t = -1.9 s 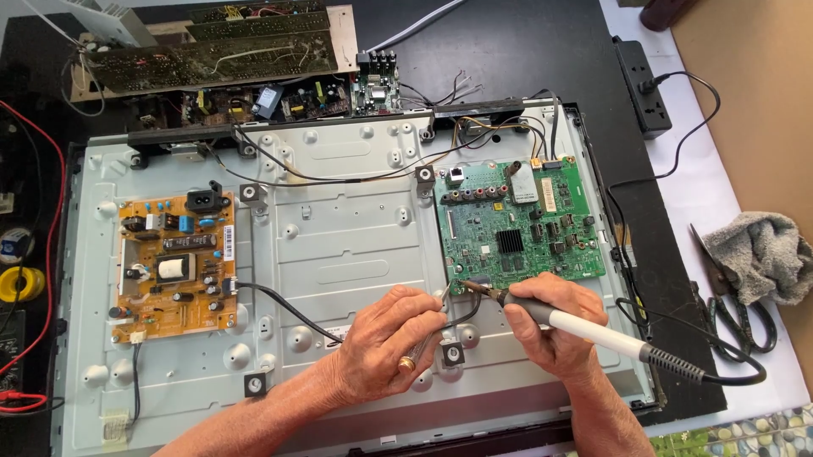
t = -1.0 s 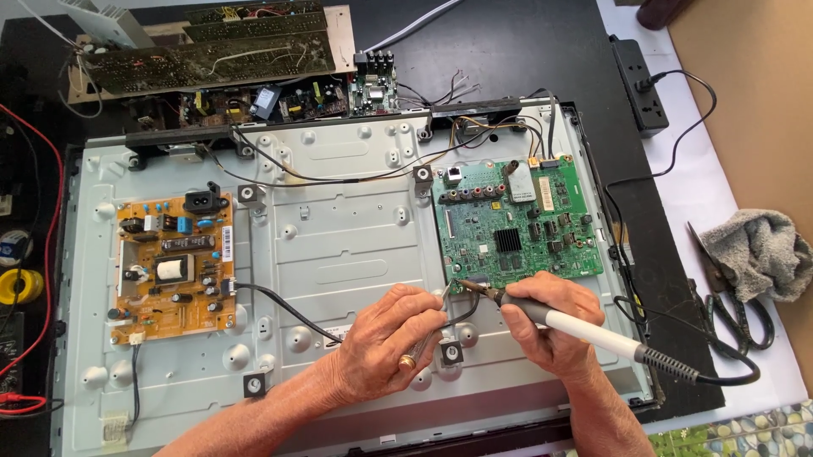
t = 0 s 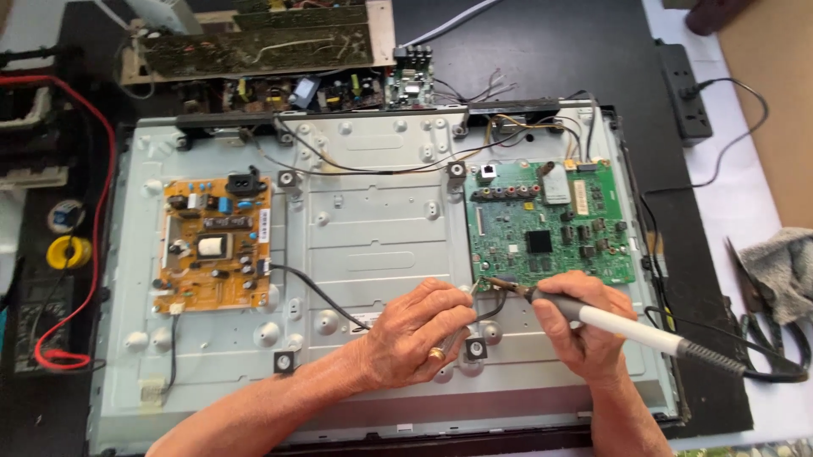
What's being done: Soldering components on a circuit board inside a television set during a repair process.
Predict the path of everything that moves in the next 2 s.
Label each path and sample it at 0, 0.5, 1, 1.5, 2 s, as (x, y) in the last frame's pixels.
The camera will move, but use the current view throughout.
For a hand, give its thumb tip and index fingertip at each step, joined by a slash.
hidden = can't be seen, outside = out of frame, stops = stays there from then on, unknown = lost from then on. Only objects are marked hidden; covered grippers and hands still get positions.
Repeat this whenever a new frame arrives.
white and grey soldering iron: (610, 322) (583, 283) (591, 280) (603, 293) (621, 298)
left hand: (465, 329)/(470, 315) (447, 348)/(465, 319) (452, 339)/(466, 319) (447, 341)/(464, 321) (459, 331)/(467, 320)
right hand: (540, 300)/(545, 286) (517, 281)/(523, 267) (541, 272)/(548, 259) (550, 274)/(559, 256) (550, 284)/(550, 270)

